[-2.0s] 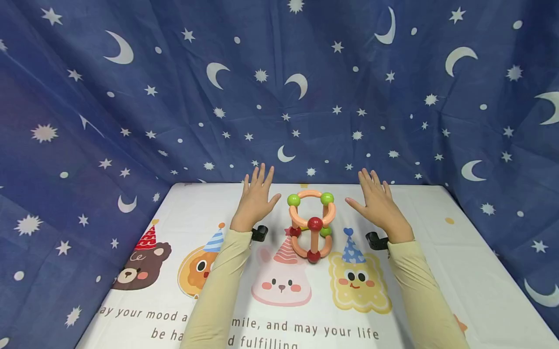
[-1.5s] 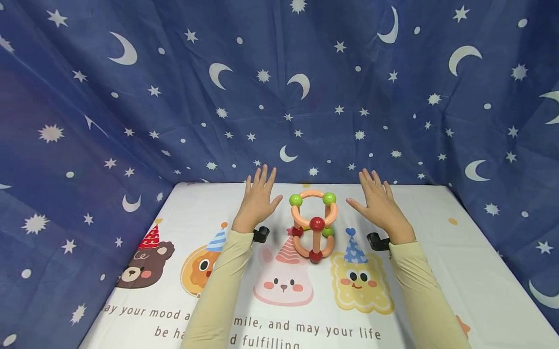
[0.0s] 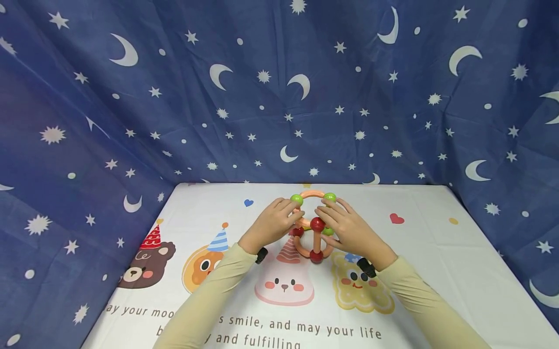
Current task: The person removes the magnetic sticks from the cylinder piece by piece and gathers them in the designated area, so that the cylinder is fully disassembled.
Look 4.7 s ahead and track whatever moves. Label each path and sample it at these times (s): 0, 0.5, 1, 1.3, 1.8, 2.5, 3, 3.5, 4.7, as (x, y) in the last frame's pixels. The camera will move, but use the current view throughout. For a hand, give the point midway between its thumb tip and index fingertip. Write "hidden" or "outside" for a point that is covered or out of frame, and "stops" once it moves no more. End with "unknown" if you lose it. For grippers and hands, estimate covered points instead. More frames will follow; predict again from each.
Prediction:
curved peach magnetic stick: (300, 220) (300, 220) (300, 220) (300, 220) (298, 221) (297, 221) (294, 220) (293, 219) (274, 215)
left hand: (298, 216) (300, 216) (300, 216) (300, 218) (299, 219) (298, 220) (295, 219) (289, 206) (271, 208)

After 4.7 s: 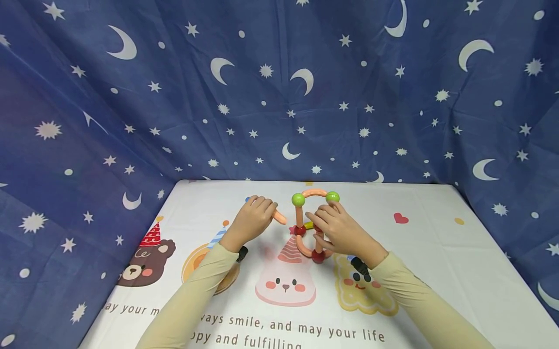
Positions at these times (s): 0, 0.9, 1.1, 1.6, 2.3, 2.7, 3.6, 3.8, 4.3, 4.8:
curved peach magnetic stick: (276, 214) (241, 210) (236, 212) (234, 213) (234, 212) (237, 210) (241, 205) stops
left hand: (273, 207) (237, 211) (231, 214) (228, 216) (231, 213) (235, 210) (240, 201) (243, 201) (286, 218) (319, 225)
right hand: (311, 225) (319, 227) (319, 227) (320, 226) (319, 227) (319, 227) (319, 227) (319, 228) (322, 225) (325, 224)

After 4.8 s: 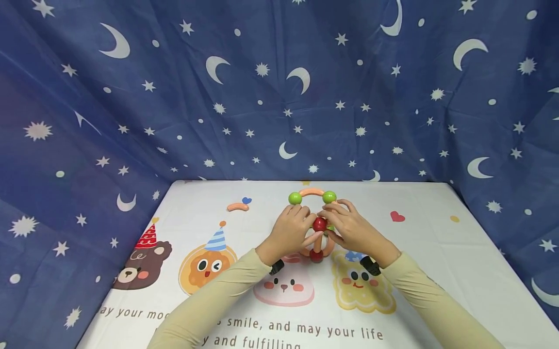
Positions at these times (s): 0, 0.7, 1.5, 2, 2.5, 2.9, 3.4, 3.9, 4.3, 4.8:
red magnetic ball: (320, 224) (319, 225) (319, 225) (319, 226) (319, 227) (319, 229) (318, 229) (316, 229) (316, 229) (298, 219)
left hand: (317, 225) (316, 227) (315, 226) (318, 227) (317, 227) (318, 226) (317, 227) (314, 226) (314, 226) (299, 217)

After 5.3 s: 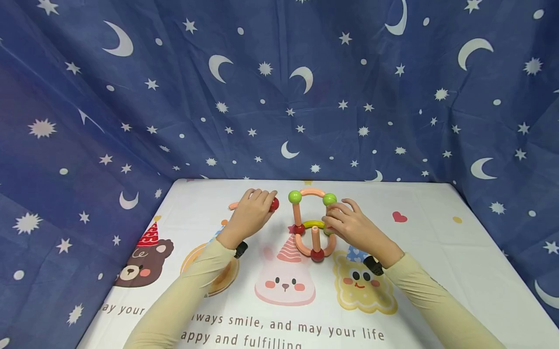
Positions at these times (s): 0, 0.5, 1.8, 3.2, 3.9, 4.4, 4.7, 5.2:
red magnetic ball: (273, 204) (260, 191) (279, 185) stops
left hand: (273, 201) (259, 190) (277, 184) (273, 185) (289, 199) (317, 221) (324, 224) (328, 220)

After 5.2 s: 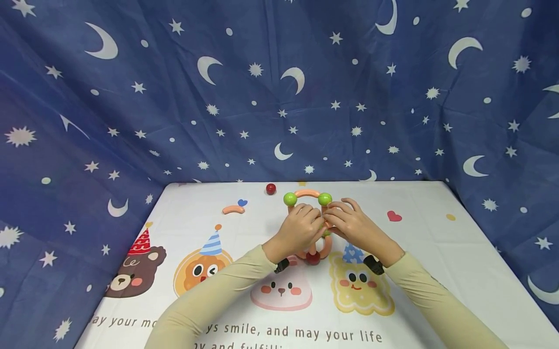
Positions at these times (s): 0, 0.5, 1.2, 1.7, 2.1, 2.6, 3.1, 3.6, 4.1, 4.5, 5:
curved peach magnetic stick: (327, 222) (330, 220) (333, 219) (332, 219) (329, 218) (322, 214) (318, 211) (315, 207) (315, 205) (315, 206) (308, 207)
left hand: (323, 222) (325, 223) (328, 221) (330, 224) (324, 219) (315, 217) (315, 212) (309, 208) (308, 204) (309, 206) (304, 206)
right hand: (325, 223) (329, 214) (325, 206) (324, 205) (325, 203) (324, 203) stops

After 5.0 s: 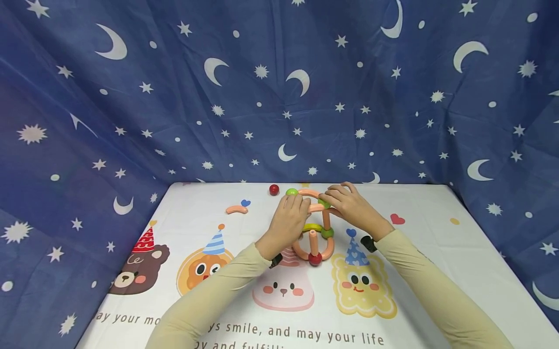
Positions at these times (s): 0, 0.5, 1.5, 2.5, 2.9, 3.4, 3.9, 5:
curved peach magnetic stick: (312, 207) (285, 209) (233, 214) (232, 219) (233, 219) (233, 218) hidden (233, 219)
left hand: (307, 207) (281, 208) (229, 216) (228, 217) (232, 215) (232, 215) (255, 202) (297, 205)

